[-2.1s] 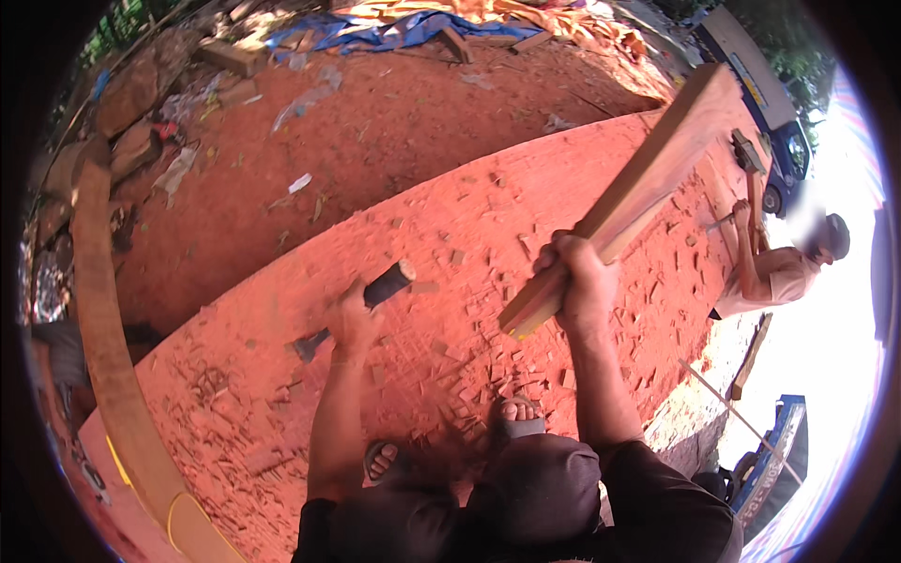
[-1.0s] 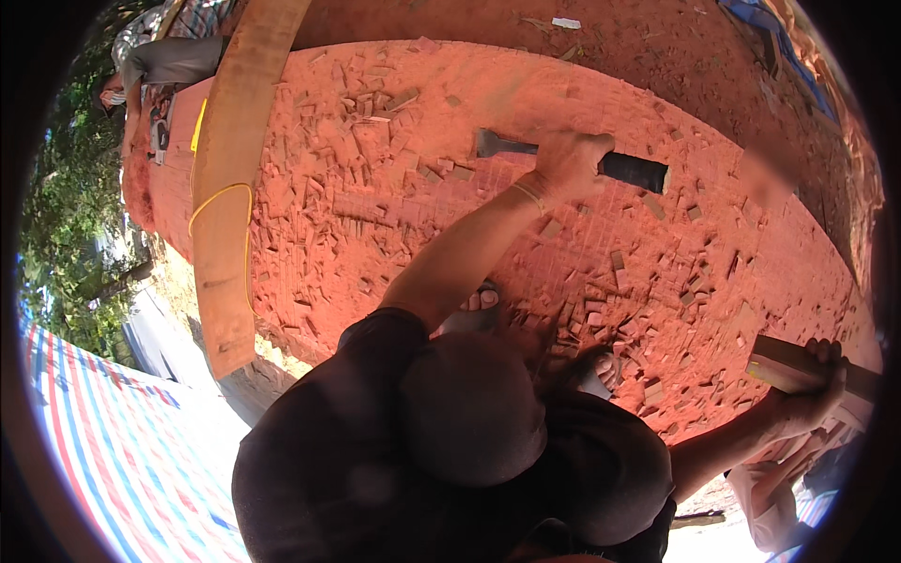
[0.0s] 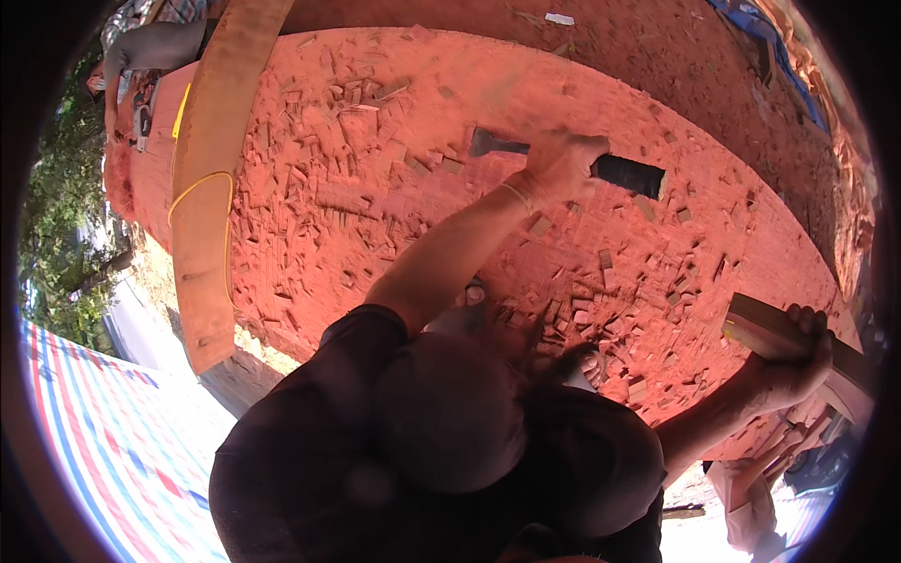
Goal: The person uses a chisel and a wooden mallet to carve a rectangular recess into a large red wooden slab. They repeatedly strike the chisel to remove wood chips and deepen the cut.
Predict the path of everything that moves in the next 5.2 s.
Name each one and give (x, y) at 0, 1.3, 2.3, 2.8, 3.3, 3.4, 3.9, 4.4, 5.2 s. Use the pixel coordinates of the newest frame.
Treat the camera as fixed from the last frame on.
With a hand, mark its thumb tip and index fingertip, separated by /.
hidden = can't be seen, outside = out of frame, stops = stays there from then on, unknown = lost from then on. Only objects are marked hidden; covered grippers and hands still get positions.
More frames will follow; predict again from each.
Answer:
chisel with black-wrapped handle: (569, 159) (552, 157) (532, 148) (515, 157) (516, 140) (516, 144) (519, 137) (506, 146) (503, 125)
long wooden mallet club: (828, 360) (756, 309) (709, 230) (606, 231) (838, 339) (806, 315) (808, 307) (751, 261) (626, 187)
left hand: (594, 171)/(591, 161) (572, 171)/(569, 161) (558, 157)/(555, 148) (552, 173)/(551, 164) (547, 152)/(541, 139) (550, 155)/(537, 144) (548, 147)/(541, 138) (536, 151)/(532, 138) (533, 127)/(522, 119)
right hand: (810, 318)/(798, 302) (708, 287)/(708, 286) (657, 305)/(668, 294) (591, 294)/(603, 288) (850, 330)/(844, 294) (778, 285)/(772, 256) (774, 261)/(764, 252) (688, 282)/(693, 283) (593, 253)/(608, 245)

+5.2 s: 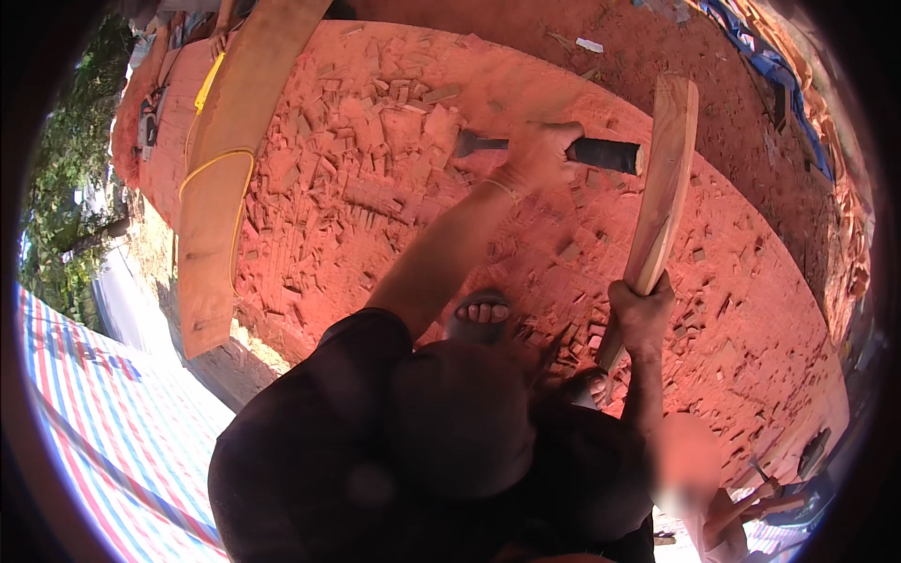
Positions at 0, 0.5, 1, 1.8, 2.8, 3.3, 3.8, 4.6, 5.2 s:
chisel with black-wrapped handle: (550, 149) (545, 148) (543, 174) (541, 167) (525, 188) (544, 147) (542, 149) (526, 153) (533, 155)
long wooden mallet club: (657, 225) (646, 214) (834, 335) (805, 321) (686, 275) (819, 361) (751, 298) (631, 222) (813, 290)
left hand: (579, 156)/(570, 147) (576, 160)/(568, 152) (571, 185)/(567, 172) (572, 177)/(562, 163) (554, 200)/(550, 186) (574, 158)/(566, 146) (572, 158)/(565, 146) (550, 165)/(551, 154) (554, 161)/(547, 154)
right hand: (621, 283)/(634, 277) (632, 264)/(643, 261) (843, 326)/(838, 302) (787, 281)/(776, 278) (633, 319)/(641, 318) (813, 353)/(812, 330) unknown

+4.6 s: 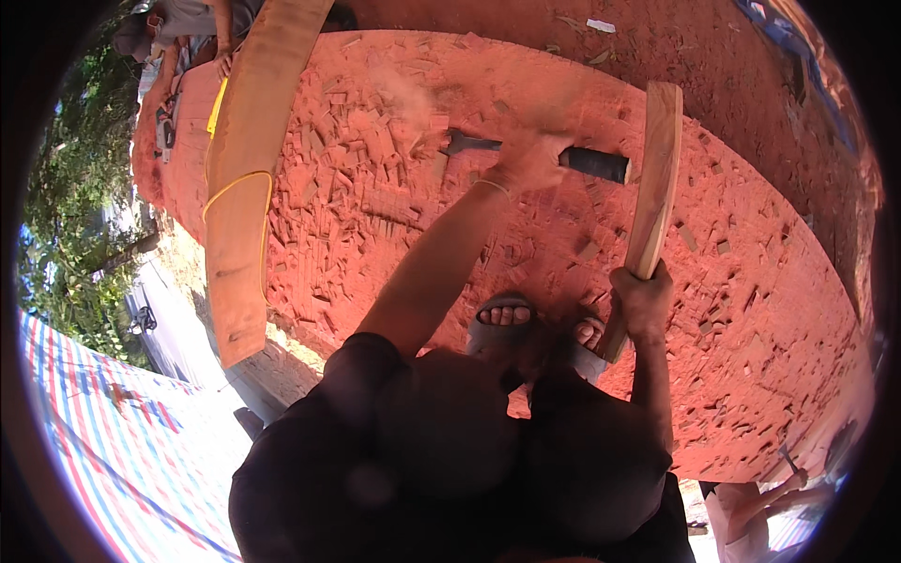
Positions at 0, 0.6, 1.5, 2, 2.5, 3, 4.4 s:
chisel with black-wrapped handle: (538, 152) (543, 155) (539, 174) (534, 167) (531, 171) (538, 199) (528, 203)
long wooden mallet club: (649, 218) (835, 298) (738, 226) (681, 242) (646, 246) (816, 338) (810, 358)
left hand: (564, 162)/(564, 151) (565, 160)/(557, 154) (560, 179)/(556, 169) (557, 171)/(552, 162) (558, 182)/(556, 170) (566, 212)/(557, 197) (551, 216)/(543, 204)
right hand: (625, 269)/(634, 265) (855, 268)/(844, 242) (688, 304)/(699, 290) (651, 306)/(658, 301) (622, 302)/(633, 299) (774, 336)/(775, 329) (767, 328)/(766, 315)

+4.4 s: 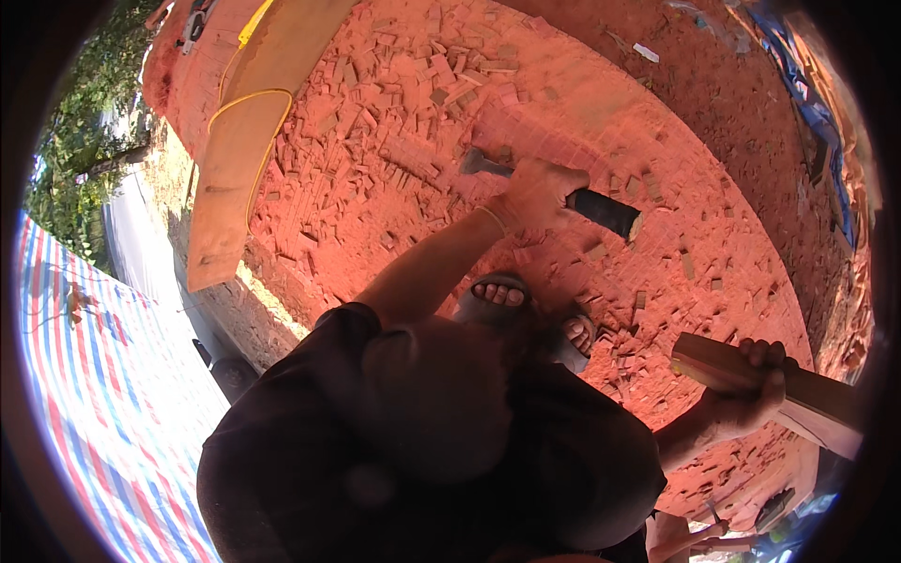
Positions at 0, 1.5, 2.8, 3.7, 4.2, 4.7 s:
chisel with black-wrapped handle: (553, 190) (538, 184) (552, 214) (554, 164) (547, 160) (545, 150)
long wooden mallet club: (788, 394) (753, 328) (813, 394) (724, 244) (664, 231) (646, 212)
left hand: (572, 208)/(568, 194) (558, 198)/(547, 189) (561, 224)/(562, 210) (578, 178)/(566, 166) (567, 175)/(560, 162) (564, 159)/(557, 151)
right hand: (757, 358)/(755, 348) (654, 309)/(667, 301) (796, 365)/(798, 350) (661, 308)/(676, 302) (626, 297)/(638, 293) (618, 271)/(630, 267)

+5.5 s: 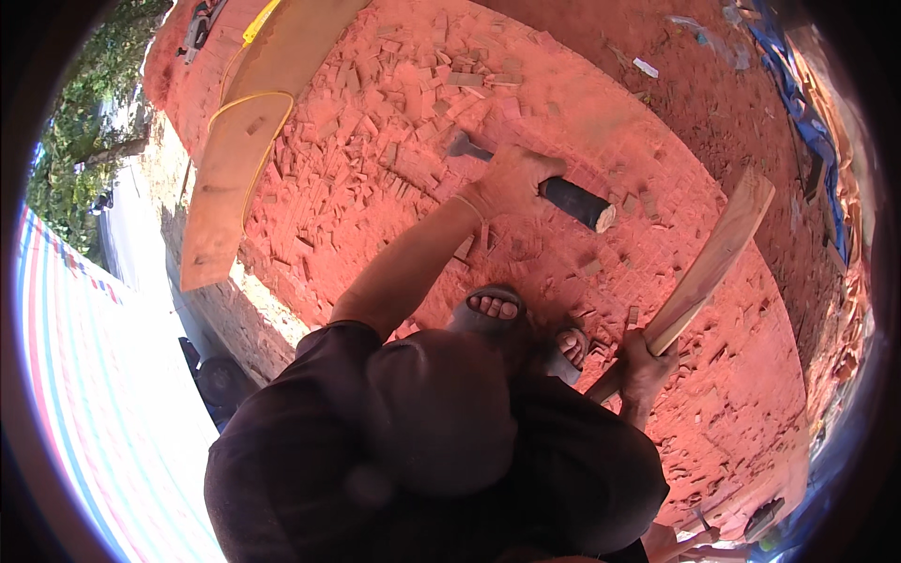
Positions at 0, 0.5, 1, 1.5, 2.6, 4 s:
chisel with black-wrapped handle: (532, 180) (530, 185) (525, 191) (510, 182) (514, 189) (465, 200)
long wooden mallet club: (697, 289) (795, 387) (771, 358) (719, 275) (619, 236) (612, 259)
left hand: (548, 200)/(544, 186) (549, 202)/(541, 186) (539, 212)/(536, 194) (531, 203)/(524, 187) (533, 201)/(529, 188) (484, 211)/(483, 197)
right hand: (638, 327)/(644, 328) (787, 362)/(789, 339) (730, 351)/(739, 334) (638, 330)/(646, 329) (585, 298)/(601, 294) (580, 325)/(586, 315)

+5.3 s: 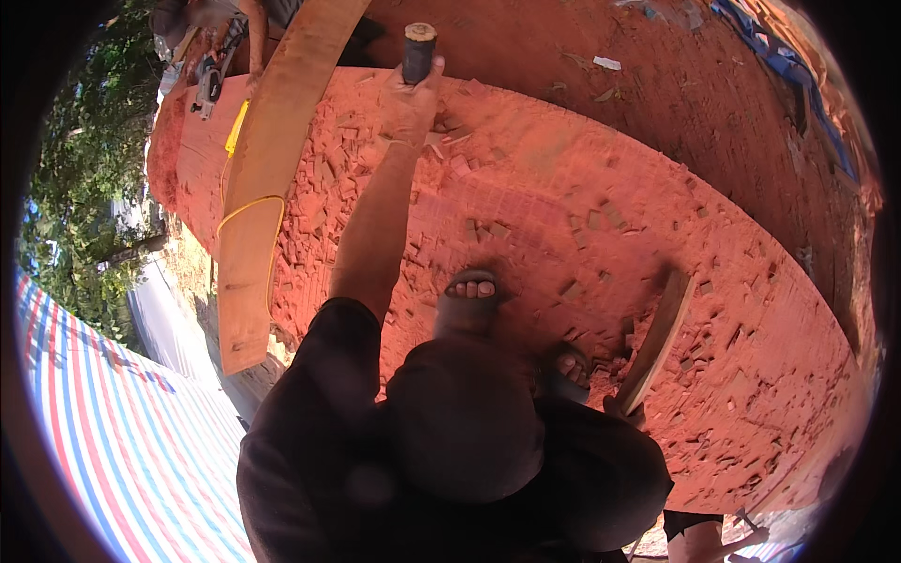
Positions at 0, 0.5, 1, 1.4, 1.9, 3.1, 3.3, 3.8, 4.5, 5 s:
chisel with black-wrapped handle: (414, 87) (449, 100) (486, 11) (524, 67) (522, 126) (494, 145) (533, 154) (513, 136) (522, 134) (570, 197)
long wooden mallet club: (653, 346) (646, 349) (643, 345) (641, 343) (624, 345) (651, 355) (651, 355) (651, 355) (651, 355) (640, 344)
left hand: (435, 56)/(429, 67) (486, 84)/(474, 94) (515, 4)/(496, 17) (561, 52)/(544, 63) (563, 109)/(540, 124) (501, 94)/(488, 123) (549, 117)/(536, 135) (529, 100)/(518, 114) (561, 128)/(543, 141) (607, 203)/(601, 193)
right hand: (609, 397)/(620, 399) (595, 385)/(606, 396) (591, 384)/(599, 385) (595, 386)/(601, 382) (596, 382)/(613, 389) outside/(794, 480) (753, 557)/(774, 469) unknown

